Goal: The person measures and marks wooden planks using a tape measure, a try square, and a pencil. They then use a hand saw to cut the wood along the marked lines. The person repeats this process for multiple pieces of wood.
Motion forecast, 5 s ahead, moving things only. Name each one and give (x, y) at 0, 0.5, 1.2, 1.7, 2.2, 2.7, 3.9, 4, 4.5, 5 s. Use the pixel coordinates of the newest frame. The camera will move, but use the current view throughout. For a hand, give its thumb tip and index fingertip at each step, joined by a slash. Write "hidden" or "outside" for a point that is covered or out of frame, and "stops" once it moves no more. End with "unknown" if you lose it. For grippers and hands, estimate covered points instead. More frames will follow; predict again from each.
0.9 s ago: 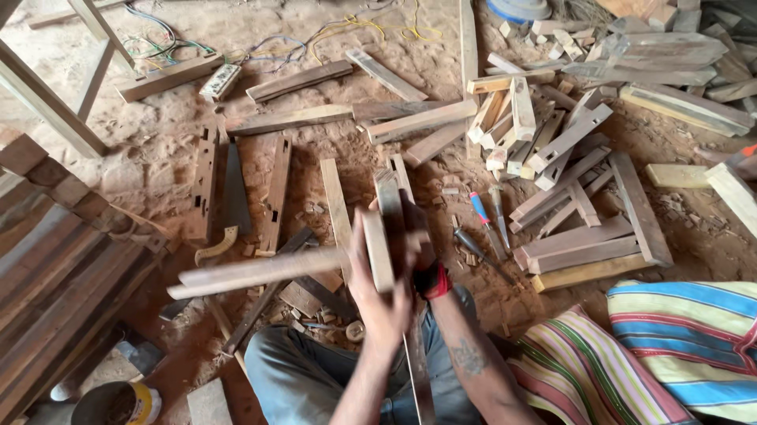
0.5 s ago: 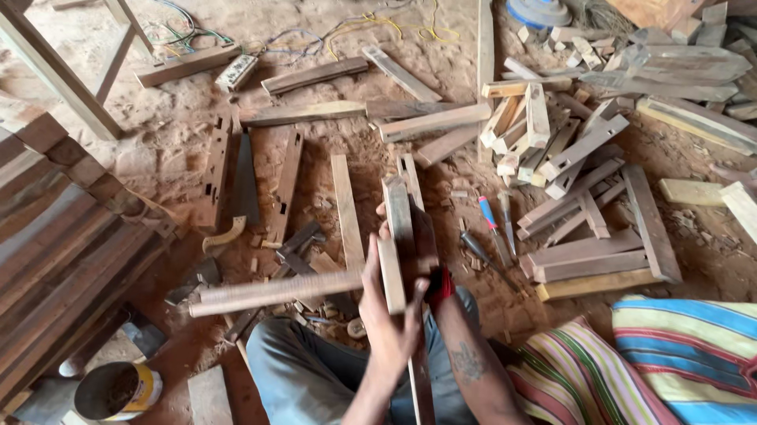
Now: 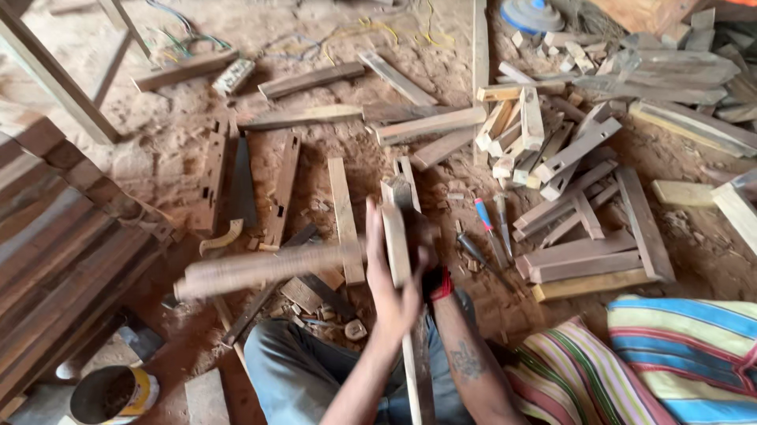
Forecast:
wooden marking gauge: (302, 262) (302, 269) (307, 267) (313, 273) (283, 194) (237, 288) (283, 284) stops
pale wooden plank with a dark end: (413, 307) (415, 305) (414, 304) (415, 305) (403, 289) (413, 282) (393, 256) stops
small tape measure: (355, 331) (355, 331) (355, 331) (355, 331) (355, 331) (355, 331) (355, 331) (355, 331) (364, 331) (377, 320)
pencil: (322, 323) (322, 323) (322, 323) (322, 323) hidden hidden hidden hidden hidden (366, 285)
left hand: (420, 246)/(374, 210) (419, 250)/(379, 210) (420, 249)/(376, 211) (417, 269)/(380, 216) (387, 203)/(352, 156) (301, 281)/(280, 275) (326, 307)/(324, 303) (325, 339)/(321, 335) (337, 338)/(339, 333) (386, 328)/(380, 321)
right hand: (408, 223)/(395, 210) (412, 227)/(403, 208) (407, 232)/(395, 217) (406, 236)/(395, 221) (401, 268)/(381, 263) (412, 284)/(391, 287) (374, 308)/(375, 308) (361, 330)/(369, 325) (352, 341)/(364, 333) (382, 304)/(368, 309)

